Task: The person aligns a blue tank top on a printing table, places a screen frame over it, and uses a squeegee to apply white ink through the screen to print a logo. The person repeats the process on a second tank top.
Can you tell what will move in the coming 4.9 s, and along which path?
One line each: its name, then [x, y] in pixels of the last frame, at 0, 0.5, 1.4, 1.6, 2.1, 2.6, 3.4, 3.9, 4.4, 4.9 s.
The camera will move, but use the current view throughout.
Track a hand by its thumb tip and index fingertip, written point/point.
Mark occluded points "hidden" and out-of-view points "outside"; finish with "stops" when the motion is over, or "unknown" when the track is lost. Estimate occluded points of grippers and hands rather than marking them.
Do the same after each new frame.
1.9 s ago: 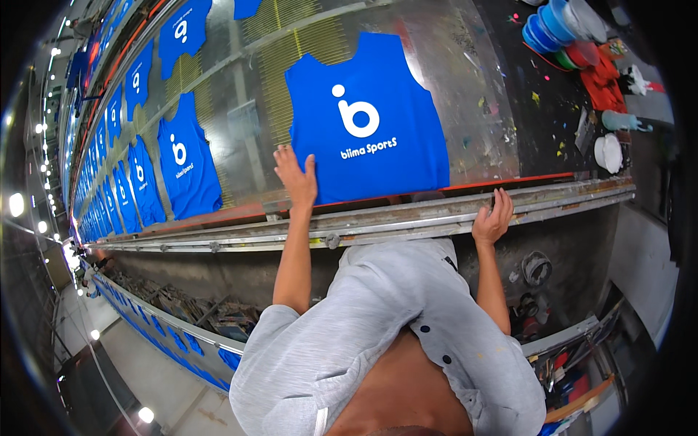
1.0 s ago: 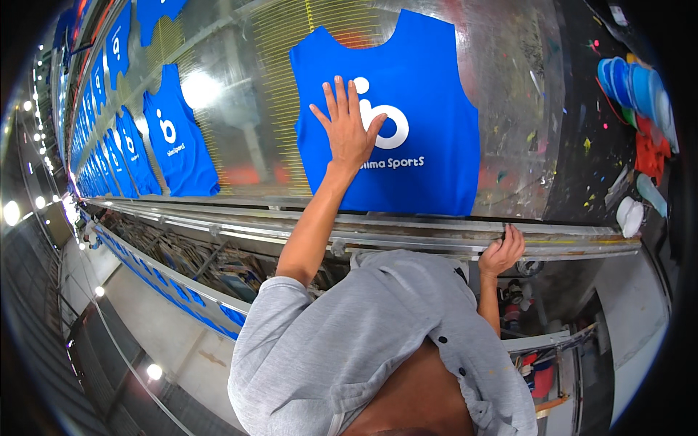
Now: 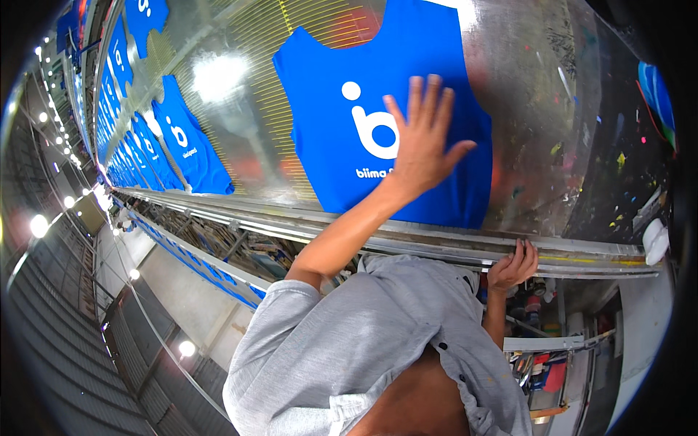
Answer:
purple screen printing frame: hidden hidden hidden hidden hidden [580, 348] [580, 348] [603, 332] [647, 336] hidden
left hand: [467, 143]/[442, 89] [388, 119]/[339, 88] [358, 148]/[321, 133] [356, 151]/[321, 139] [514, 303]/[529, 289] [562, 279]/[574, 267] [623, 285]/[629, 274] [617, 292]/[619, 282] [599, 285]/[603, 268] [537, 270]/[529, 256]
right hand: [515, 254]/[521, 239] [514, 248]/[521, 235] [523, 225]/[529, 217] [515, 228]/[528, 220] [524, 261]/[525, 257] [553, 260]/[549, 254] [585, 310]/[584, 312] [590, 318]/[593, 319] [629, 314]/[633, 310] [641, 310]/[647, 298]

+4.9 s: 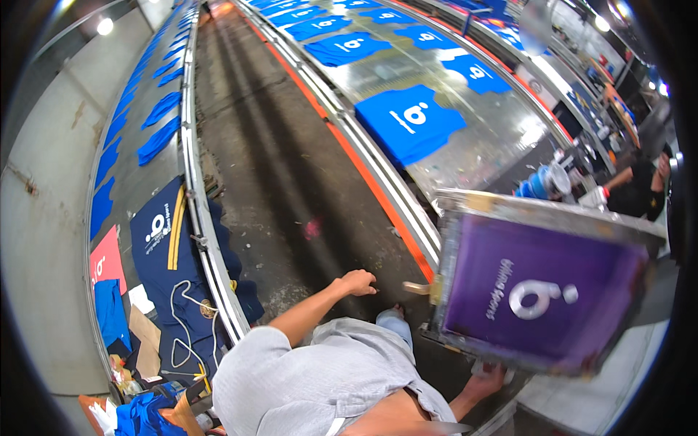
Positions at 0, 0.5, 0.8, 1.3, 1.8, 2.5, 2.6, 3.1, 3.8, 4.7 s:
blue tank top with white logo: [409, 122] [409, 122] [409, 122] [409, 122] [409, 122] [407, 125] [408, 123] [392, 88] [392, 113] [443, 68]
purple screen printing frame: [540, 289] [357, 112] [341, 77] [336, 62] stops
left hand: [372, 294]/[371, 282] [284, 278]/[285, 283] [284, 259]/[285, 263] [250, 162]/[250, 165] [310, 112]/[312, 117] [354, 131]/[350, 133] [356, 131]/[352, 131] [354, 77]/[352, 77] [368, 97]/[384, 116] [421, 34]/[426, 38]
right hand: [497, 365]/[503, 355] [392, 171]/[395, 170] [353, 115]/[355, 114] [338, 86]/[341, 88] [333, 84]/[331, 92] [392, 109]/[391, 105] [394, 106]/[392, 105] [423, 95]/[425, 98] [421, 136]/[416, 139] [483, 77]/[487, 77]

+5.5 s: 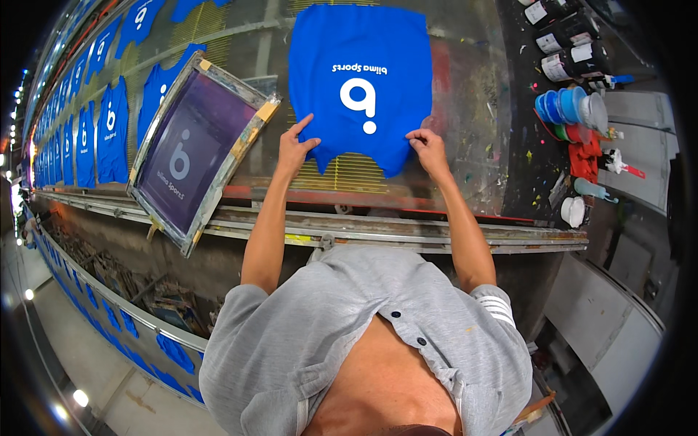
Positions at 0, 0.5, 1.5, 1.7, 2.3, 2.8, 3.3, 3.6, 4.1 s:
left hand: [318, 140]/[309, 111] [311, 145]/[304, 123] [307, 163]/[301, 147] [313, 155]/[304, 138] unknown
right hand: [412, 139]/[409, 135] [433, 142]/[428, 134] [418, 165]/[418, 161] [417, 166]/[417, 162] [418, 153]/[418, 148] [412, 159]/[412, 155] [417, 163]/[417, 160] [418, 169]/[417, 163] [361, 143]/[363, 135]

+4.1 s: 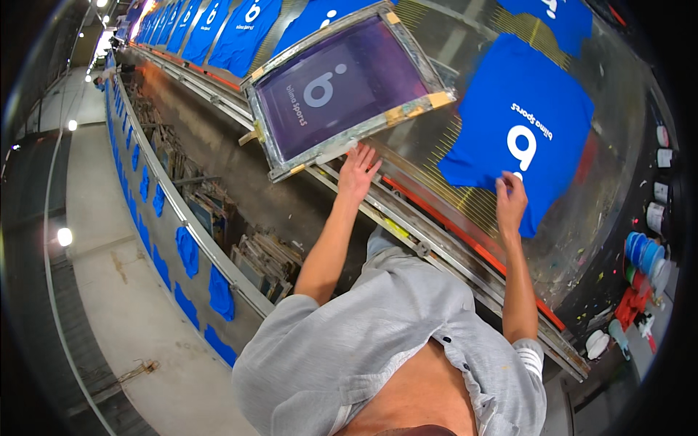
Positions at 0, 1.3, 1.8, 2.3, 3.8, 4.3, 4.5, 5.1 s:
purple screen printing frame: [340, 89] [519, 177] [498, 182] [492, 187] [490, 187] [494, 186] [494, 186] [503, 182]
left hand: [352, 148]/[361, 145] [475, 122]/[476, 115] [459, 130]/[450, 99] [447, 144]/[441, 105] [445, 146]/[440, 107] [445, 146]/[443, 107] [446, 146]/[442, 107] [486, 192]/[493, 159]
right hand: [501, 181]/[505, 175] [550, 235]/[562, 229] [531, 234]/[550, 229] stops

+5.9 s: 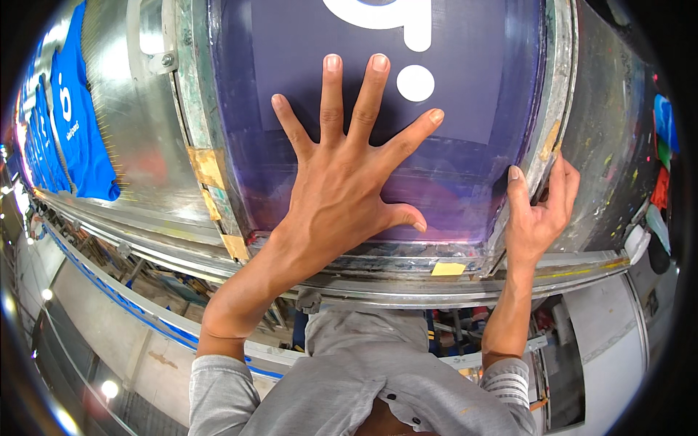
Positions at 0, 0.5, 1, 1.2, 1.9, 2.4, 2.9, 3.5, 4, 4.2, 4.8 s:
purple screen printing frame: [376, 120] [380, 119] [379, 120] [377, 119] [376, 115] [374, 103] [377, 106] [373, 111] [374, 112] [375, 115] [380, 120]
left hand: [416, 227]/[432, 125] [422, 235]/[431, 129] [429, 232]/[428, 123] [428, 234]/[429, 124] [426, 237]/[409, 100] [429, 231]/[369, 84] unknown
right hand: [515, 170]/[552, 142] [521, 173]/[551, 144] [521, 171]/[552, 143] [522, 170]/[552, 145] [517, 165]/[512, 118] [449, 133]/[441, 89] [449, 135]/[451, 79] [460, 125]/[461, 72] [456, 127]/[457, 71] [457, 126]/[459, 70] [443, 129]/[458, 72]

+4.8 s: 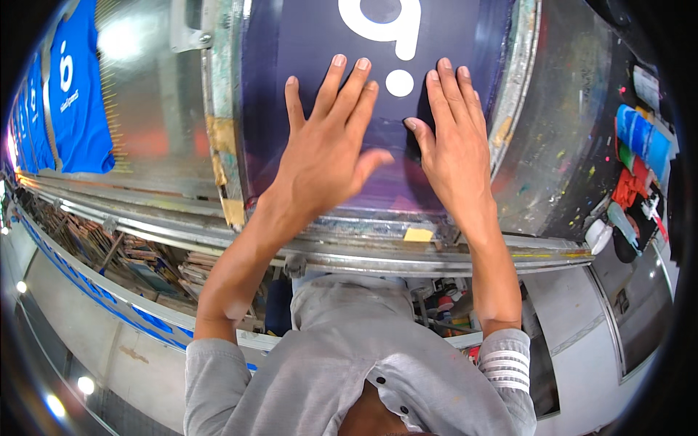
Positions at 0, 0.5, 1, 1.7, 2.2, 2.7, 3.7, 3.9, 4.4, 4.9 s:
left hand: [386, 158]/[366, 87] [367, 110]/[361, 67] [367, 114]/[357, 70] [342, 105]/[345, 67] [341, 107]/[346, 66] [361, 120]/[359, 69] [367, 125]/[367, 79] [371, 136]/[374, 92] [365, 146]/[365, 93] [394, 150]/[380, 90]
right hand: [418, 120]/[434, 77] [420, 124]/[444, 73] [424, 129]/[444, 76] [425, 129]/[441, 72] [423, 130]/[442, 71] [427, 130]/[438, 74] [432, 131]/[440, 80] [427, 132]/[432, 80] [421, 133]/[427, 84] [434, 128]/[441, 82]

